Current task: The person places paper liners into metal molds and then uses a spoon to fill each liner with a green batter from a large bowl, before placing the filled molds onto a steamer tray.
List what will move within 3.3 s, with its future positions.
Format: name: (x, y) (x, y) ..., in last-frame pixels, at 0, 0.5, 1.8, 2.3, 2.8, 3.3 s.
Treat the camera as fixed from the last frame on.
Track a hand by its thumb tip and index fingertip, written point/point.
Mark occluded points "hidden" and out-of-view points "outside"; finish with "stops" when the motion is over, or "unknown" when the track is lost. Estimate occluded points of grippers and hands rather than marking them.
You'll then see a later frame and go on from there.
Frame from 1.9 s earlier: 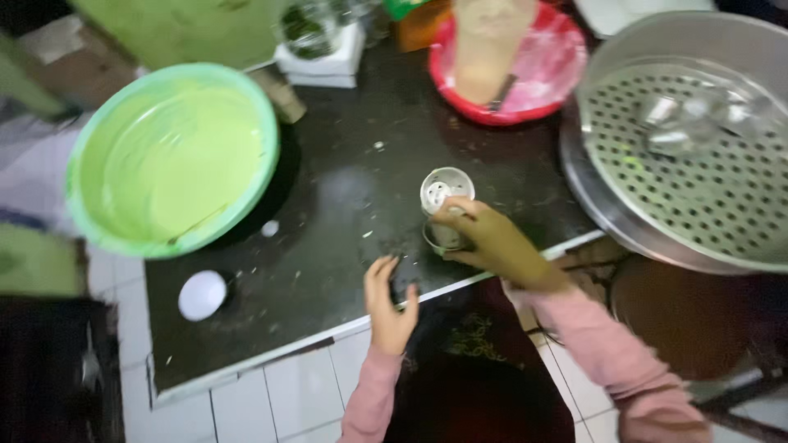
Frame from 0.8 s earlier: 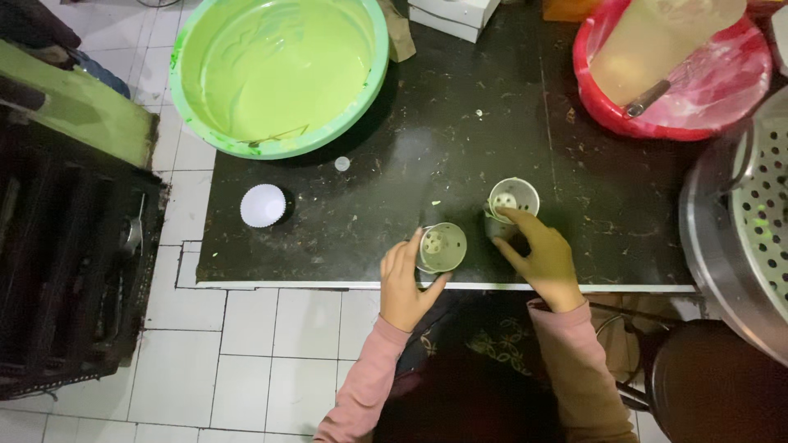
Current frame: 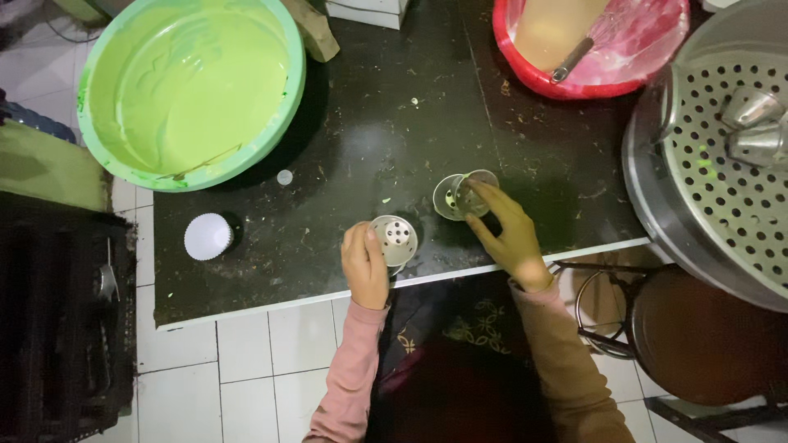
perforated metal mold: (393, 237) (333, 239) stops
perforated metal mold: (478, 192) (502, 171) (513, 200) stops
perforated metal mold: hidden hidden outside (742, 109) (764, 92) (461, 131)
perforated metal mold: hidden hidden hidden hidden (785, 153) (509, 146)
left hand: (369, 237)/(381, 235) (320, 244)/(322, 237) unknown
right hand: (468, 224)/(470, 191) (484, 218)/(497, 189) outside (708, 158)/(748, 105) (771, 130)/(767, 114) (487, 156)/(484, 141)

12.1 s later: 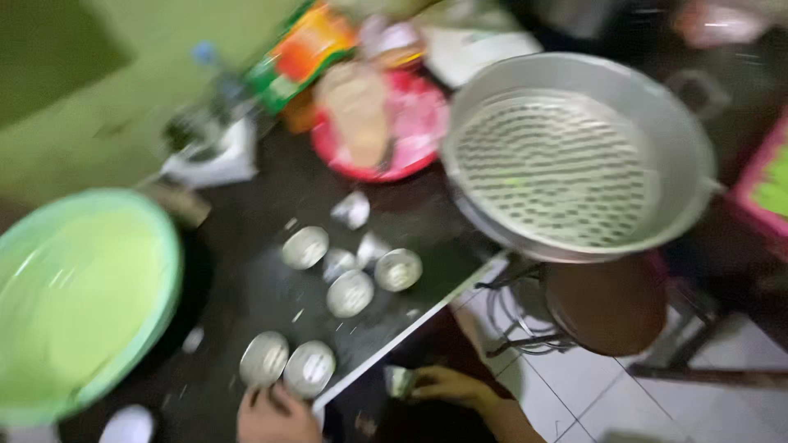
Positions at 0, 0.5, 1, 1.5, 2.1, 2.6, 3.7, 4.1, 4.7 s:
stack of white paper liners: (127, 427) (127, 427) (158, 442) (222, 389) (263, 330) (291, 306) (222, 344) (217, 352) (228, 384)
white paper liner: hidden hidden hidden hidden hidden hidden hidden (248, 335) (243, 298)
perforated metal mold: (399, 381) (409, 340) (262, 296) (249, 298) stops
right hand: (415, 399)/(404, 393) (433, 362)/(422, 350) (290, 307)/(287, 306) (254, 397)/(234, 373) (277, 357)/(275, 332) (306, 330)/(298, 309) (229, 368)/(228, 348) (259, 336)/(252, 333) (245, 313)/(243, 306)

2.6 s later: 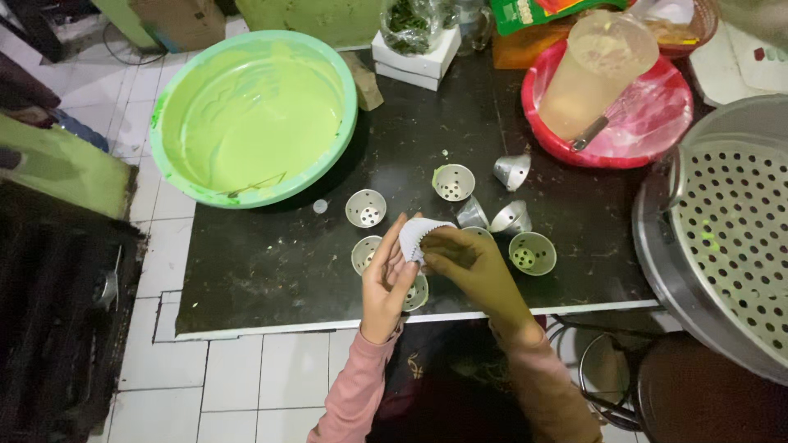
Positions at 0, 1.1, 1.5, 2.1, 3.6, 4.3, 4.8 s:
stack of white paper liners: (422, 239) (342, 238) (329, 242) (318, 273) (301, 270) stops
white paper liner: hidden hidden (360, 242) (360, 207) (333, 278) (299, 307) (279, 358)
perforated metal mold: (366, 208) (366, 208) (366, 208) (363, 209) (336, 280) (298, 307) (279, 356)
left hand: (419, 267)/(404, 222) (337, 264)/(326, 233) (315, 255)/(318, 233) (304, 275)/(301, 258) (341, 274)/(333, 229) (299, 309)/(295, 288) (286, 358)/(275, 340)
right hand: (421, 266)/(420, 244) (340, 262)/(345, 245) (370, 248)/(364, 243) (357, 221)/(356, 214) (339, 321)/(316, 255) (341, 294)/(332, 228) (325, 185)/(302, 176)

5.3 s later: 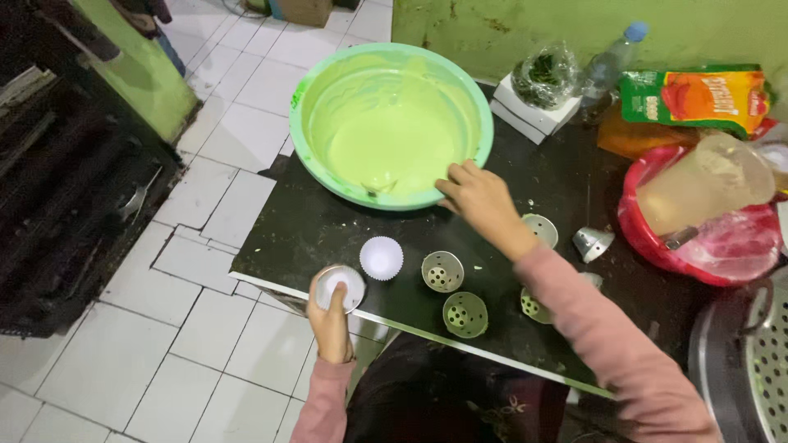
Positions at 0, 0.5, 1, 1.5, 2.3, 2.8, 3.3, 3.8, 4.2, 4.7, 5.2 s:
green plastic batter bowl: (392, 126) (429, 160) (435, 164) stops
metal spoon: (382, 191) (382, 191) (462, 213) (454, 137) (425, 180) (456, 122) (469, 142) (467, 161) (458, 170) (460, 165) (450, 126)
white paper liner: (339, 289) (341, 284) (326, 251) (330, 250) (301, 246) (384, 198) (414, 202) (410, 210) (407, 210) (409, 211) (357, 205)
perforated metal mold: (339, 290) (341, 286) (326, 254) (329, 254) (300, 251) (383, 203) (413, 206) (409, 215) (406, 214) (408, 215) (357, 210)
left hand: (344, 292)/(339, 277) (347, 277)/(342, 260) (338, 252)/(303, 242) (352, 258)/(306, 243) (328, 255)/(272, 244) (401, 229)/(358, 185) (431, 229)/(387, 182) (427, 238)/(386, 188) (424, 237)/(384, 186) (423, 242)/(392, 189) (383, 235)/(336, 185)
right hand: (442, 208)/(444, 192) (514, 233)/(509, 217) (495, 242)/(486, 229) (482, 148)/(478, 154) (471, 193)/(457, 202) (509, 150)/(497, 151) (528, 178)/(527, 175) (519, 205)/(512, 198) (511, 213)/(502, 202) (508, 200)/(498, 199) (487, 139)/(481, 141)

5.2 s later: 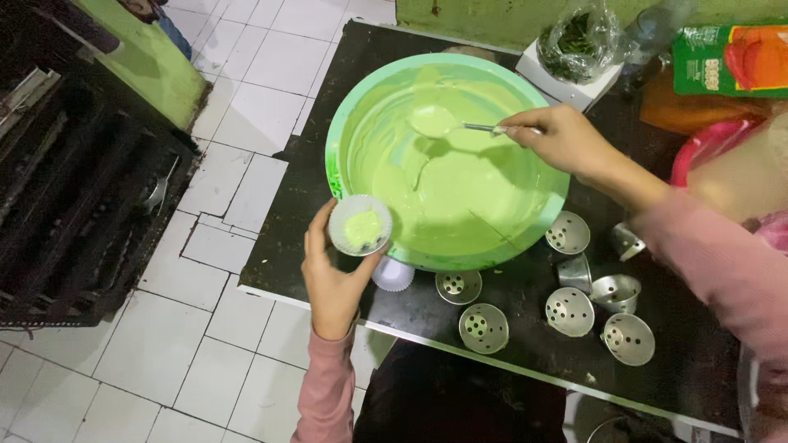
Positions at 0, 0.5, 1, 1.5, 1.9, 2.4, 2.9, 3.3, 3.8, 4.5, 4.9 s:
metal spoon: (463, 126) (436, 179) (455, 195) (454, 180) (456, 200) (461, 196) (461, 138) (438, 221) (476, 136) (467, 177) (467, 195)
white paper liner: (361, 224) (347, 232) (354, 226) (401, 214) (407, 224) (408, 231) (353, 232) (357, 229) (389, 206) (416, 200) (421, 208)
perforated metal mold: (361, 228) (347, 234) (354, 230) (401, 220) (407, 230) (408, 235) (353, 234) (357, 232) (389, 210) (416, 203) (420, 212)
left hand: (390, 255)/(336, 204) (375, 257)/(319, 214) (380, 255)/(326, 210) (416, 242)/(375, 194) (426, 255)/(387, 202) (427, 263)/(393, 208) (380, 260)/(332, 211) (379, 259)/(334, 210) (405, 237)/(369, 189) (432, 232)/(398, 182) (442, 241)/(402, 181)
right hand: (508, 132)/(501, 132) (467, 182)/(453, 184) (514, 192)/(495, 203) (546, 197)/(524, 190) (546, 228)/(524, 220) (538, 218)/(521, 204) (484, 161)/(475, 155) (488, 215)/(468, 219) (555, 145)/(529, 147) (544, 205)/(525, 200) (542, 213)/(529, 211)

